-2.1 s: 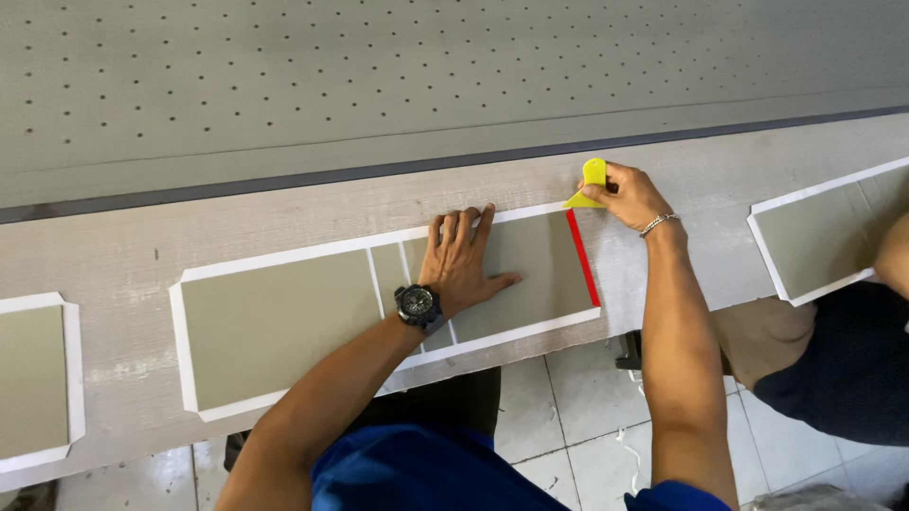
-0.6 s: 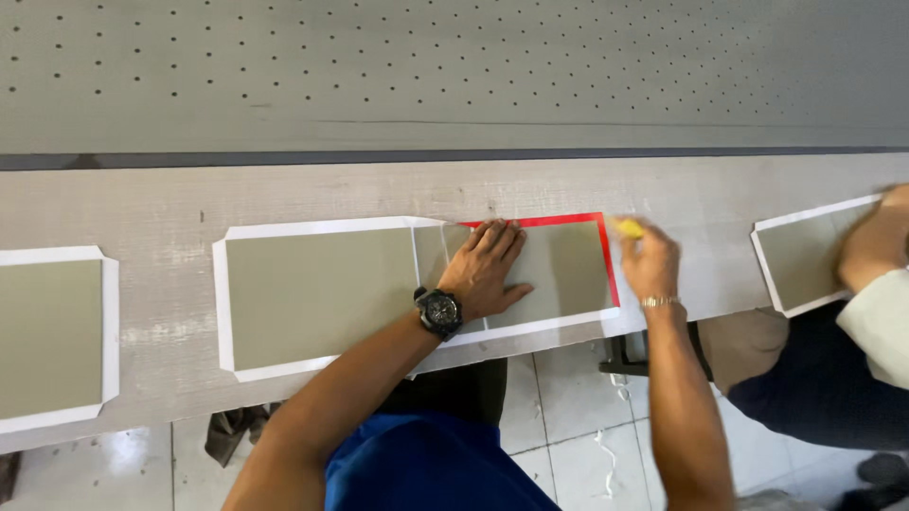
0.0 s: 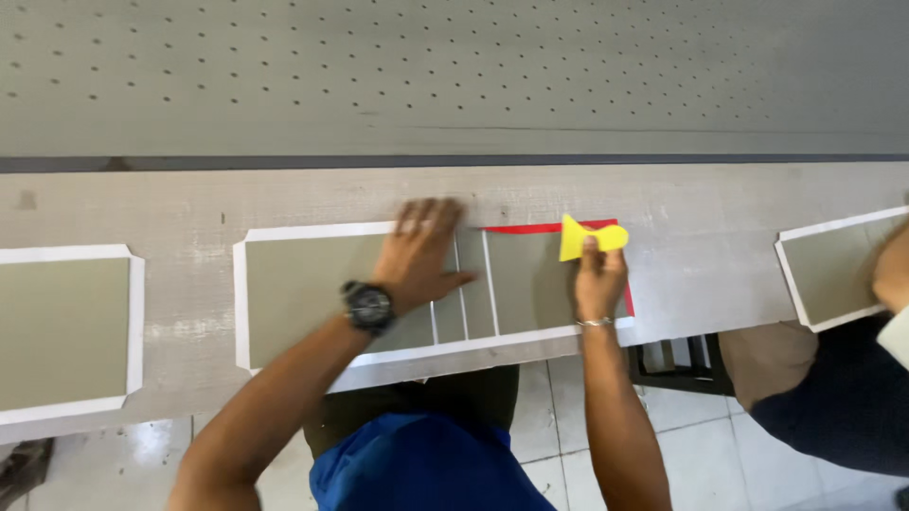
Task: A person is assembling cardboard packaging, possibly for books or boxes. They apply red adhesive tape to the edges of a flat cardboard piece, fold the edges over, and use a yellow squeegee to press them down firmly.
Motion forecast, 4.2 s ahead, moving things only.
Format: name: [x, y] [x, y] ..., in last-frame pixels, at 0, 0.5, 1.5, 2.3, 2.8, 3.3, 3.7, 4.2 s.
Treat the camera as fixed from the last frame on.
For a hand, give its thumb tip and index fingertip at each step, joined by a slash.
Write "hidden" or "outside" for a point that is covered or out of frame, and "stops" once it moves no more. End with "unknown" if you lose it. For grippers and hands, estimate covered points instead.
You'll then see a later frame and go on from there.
yellow plastic squeegee: [589, 238] [570, 202] [628, 204] [504, 204] [463, 286] [440, 233] [449, 210] [348, 295]
grey cardboard cover with red wrap: [440, 287] [492, 271] [488, 274] [496, 273] [492, 276] [491, 276] [488, 274] [495, 278]
left hand: [475, 278]/[460, 208] [512, 264]/[502, 211] [494, 277]/[488, 233] [427, 273]/[405, 226] [419, 283]/[402, 238] [411, 295]/[398, 250] [345, 274]/[325, 212] [344, 302]/[316, 235]
right hand: [591, 240]/[595, 237] [565, 207]/[558, 199] [622, 205]/[622, 196] [492, 209]/[488, 203] [466, 286]/[448, 284] [446, 247]/[440, 236] [442, 217]/[437, 209] [357, 293]/[341, 295]

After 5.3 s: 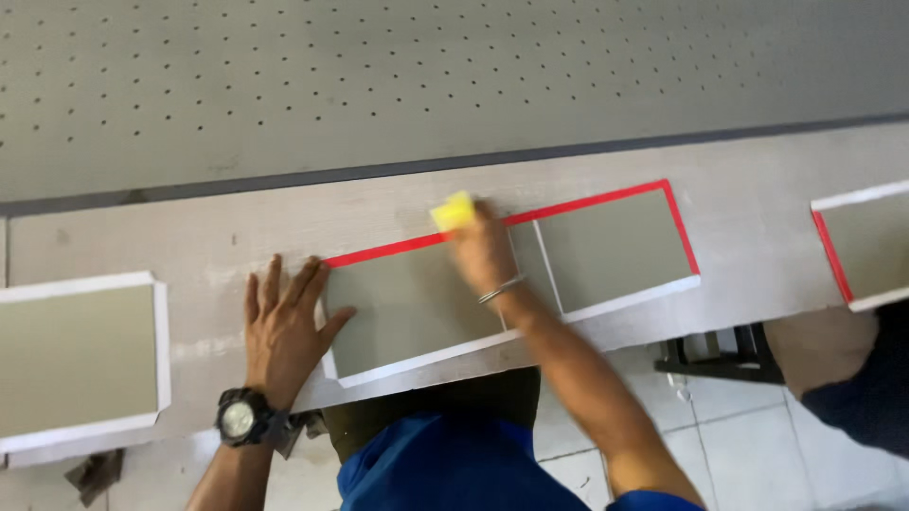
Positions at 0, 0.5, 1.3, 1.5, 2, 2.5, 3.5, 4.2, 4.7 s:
yellow plastic squeegee: [454, 213] [705, 217] [748, 340] [741, 335] [675, 268] [694, 270] [613, 273] [643, 250] [710, 236]
grey cardboard cover with red wrap: [514, 278] [500, 274] [477, 228] [472, 282] [468, 300] [453, 304] [453, 310] [454, 304] [459, 286]
left hand: [353, 314]/[327, 267] [535, 277]/[511, 209] [447, 271]/[453, 283] [485, 389]/[495, 389] [510, 309]/[517, 284] [628, 250]/[655, 204] [620, 210]/[617, 215] [549, 266]/[513, 218] [553, 278]/[536, 231]
right hand: [449, 224]/[459, 206] [694, 216]/[704, 217] [745, 332]/[750, 323] [740, 323]/[740, 320] [665, 271]/[678, 268] [688, 269]/[697, 266] [622, 286]/[611, 273] [648, 254]/[635, 242] [700, 244]/[709, 234]

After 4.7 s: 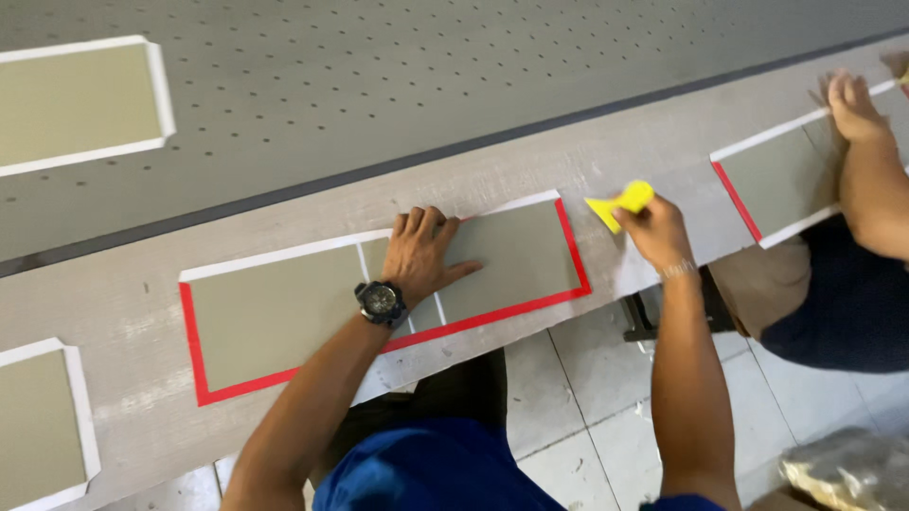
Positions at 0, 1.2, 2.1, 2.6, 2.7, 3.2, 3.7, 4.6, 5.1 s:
yellow plastic squeegee: [621, 204] [531, 247] [459, 225] [523, 217] [529, 197] [475, 267] [448, 227] [450, 243] [581, 190]
grey cardboard cover with red wrap: [396, 292] [386, 292] [390, 290] [400, 287] [420, 281] [434, 282] [431, 283] [493, 269] [491, 271]
left hand: [480, 268]/[456, 226] [465, 286]/[451, 234] [449, 261]/[448, 243] [406, 275]/[383, 235] [426, 271]/[405, 231] [438, 267]/[419, 234] [419, 281]/[409, 250] [437, 280]/[413, 245] [419, 302]/[404, 257]
right hand: [613, 213]/[620, 203] [542, 258]/[517, 253] [468, 242]/[456, 228] [519, 218]/[520, 213] [522, 201]/[523, 190] [483, 270]/[471, 268] [453, 236]/[448, 225] [459, 248]/[442, 246] [579, 196]/[581, 190]

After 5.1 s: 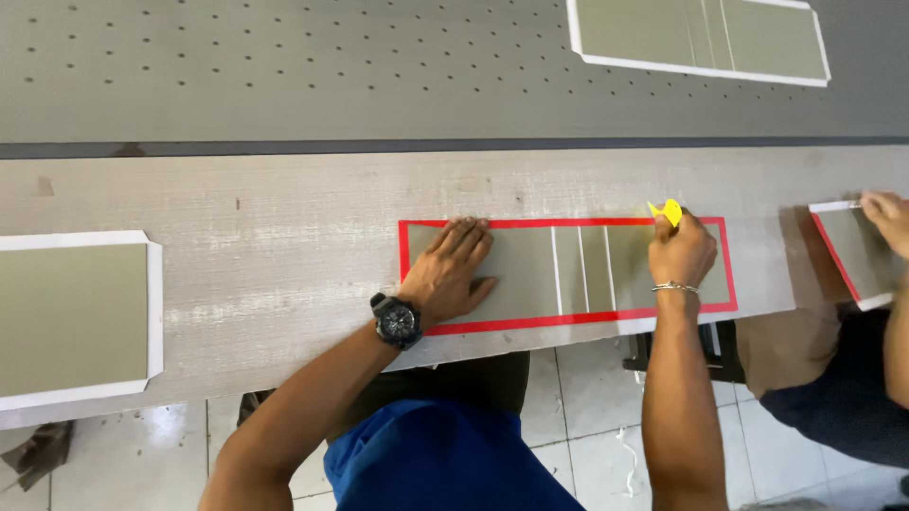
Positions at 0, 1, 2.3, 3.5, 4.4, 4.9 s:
yellow plastic squeegee: [666, 213] [449, 257] [750, 290] [477, 126] [469, 83] [619, 172]
grey cardboard cover with red wrap: [575, 271] [578, 277] [680, 271] outside outside [869, 43]
grey cardboard cover with red wrap: [71, 318] [71, 318] [71, 318] outside [295, 288] [366, 277]
left hand: [493, 283]/[491, 236] [441, 268]/[426, 229] [452, 259]/[416, 228] [148, 270]/[78, 264] [409, 286]/[382, 243] [465, 286]/[451, 238]
right hand: [662, 218]/[665, 213] [457, 259]/[442, 256] [744, 283]/[746, 280] [464, 102]/[477, 111] [474, 75]/[474, 71] [609, 172]/[615, 165]

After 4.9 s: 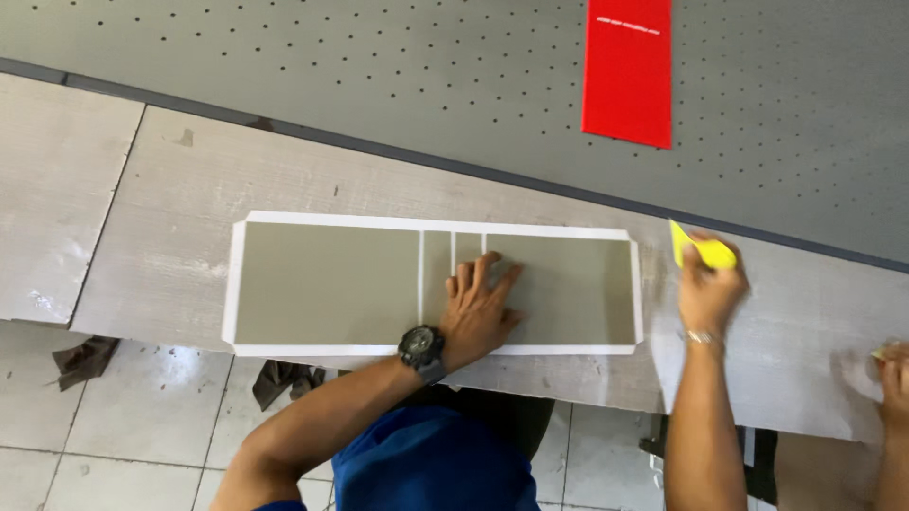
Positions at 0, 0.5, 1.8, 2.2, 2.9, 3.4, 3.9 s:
yellow plastic squeegee: [700, 248] [711, 405] [591, 308] [678, 263] [674, 384] [669, 268] [664, 264]
left hand: [519, 320]/[518, 271] [511, 294]/[532, 251] [629, 277]/[632, 284] [630, 238]/[640, 239] [629, 285]/[630, 289] [574, 307]/[559, 239] [573, 306]/[560, 242]
right hand: [688, 246]/[697, 241] [705, 395]/[705, 391] [593, 316]/[593, 301] [660, 263]/[665, 256] [664, 386]/[662, 382] [659, 275]/[664, 269] [655, 272]/[659, 263]

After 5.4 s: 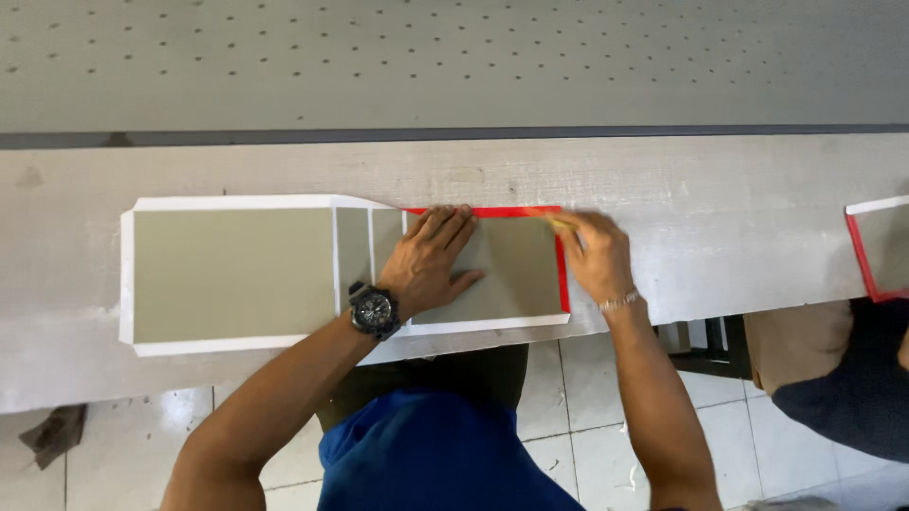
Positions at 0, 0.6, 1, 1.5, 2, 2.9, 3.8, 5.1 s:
yellow plastic squeegee: [558, 221] [565, 215] [580, 249] [603, 186] [551, 188] [512, 198] [518, 233] [437, 257]
grey cardboard cover with red wrap: [349, 271] [348, 269] [349, 271] [448, 269] [450, 270] [449, 268] [533, 265] [524, 270]
left hand: [483, 275]/[475, 218] [478, 275]/[473, 222] [479, 273]/[472, 222] [567, 254]/[555, 209] [491, 254]/[474, 199] [466, 271]/[462, 223] [500, 264]/[485, 214] [414, 258]/[395, 218]
right hand: [558, 227]/[549, 216] [576, 222]/[558, 215] [594, 256]/[577, 247] [602, 197]/[604, 187] [550, 195]/[544, 187] [520, 213]/[512, 196] [527, 242]/[508, 239] [443, 260]/[425, 259]

